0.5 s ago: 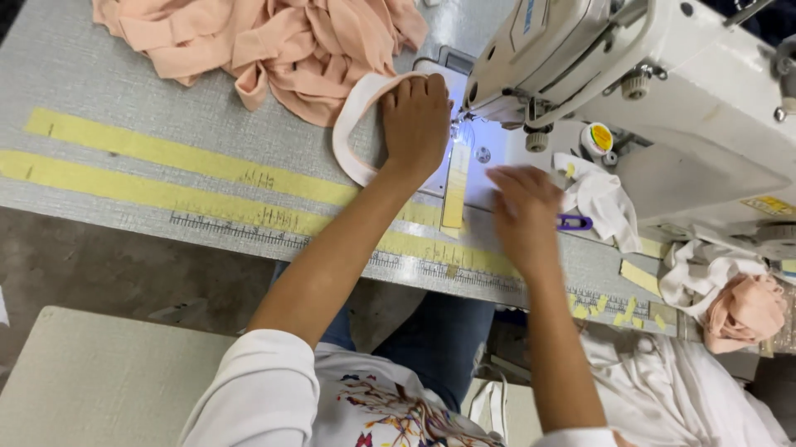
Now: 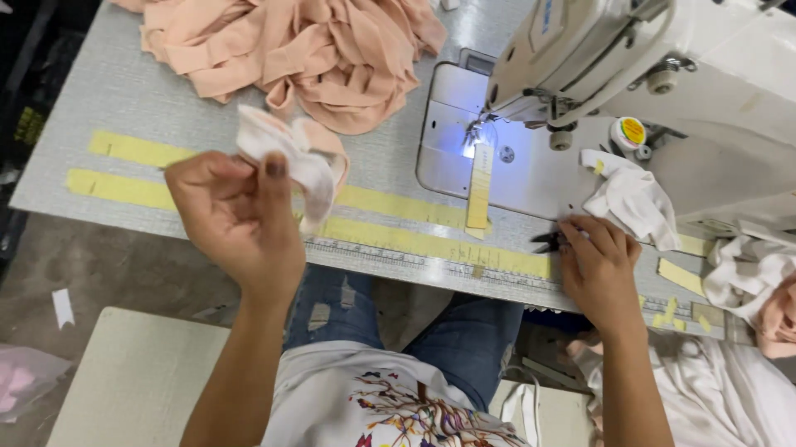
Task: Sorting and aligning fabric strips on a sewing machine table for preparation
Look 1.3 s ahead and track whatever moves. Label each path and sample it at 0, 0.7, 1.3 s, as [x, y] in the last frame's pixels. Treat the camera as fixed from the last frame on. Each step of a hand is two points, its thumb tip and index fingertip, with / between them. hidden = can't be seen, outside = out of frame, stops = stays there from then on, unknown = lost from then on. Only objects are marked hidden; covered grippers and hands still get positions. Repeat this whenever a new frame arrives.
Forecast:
white and peach fabric band: [302, 159] [292, 197] [211, 251]
purple thread snips: [555, 242] [374, 203] [503, 191]
left hand: [284, 163]/[255, 173] [299, 211]/[277, 222] [167, 217]/[226, 180]
right hand: [570, 249]/[556, 228] [374, 209]/[386, 184] [496, 189]/[506, 176]

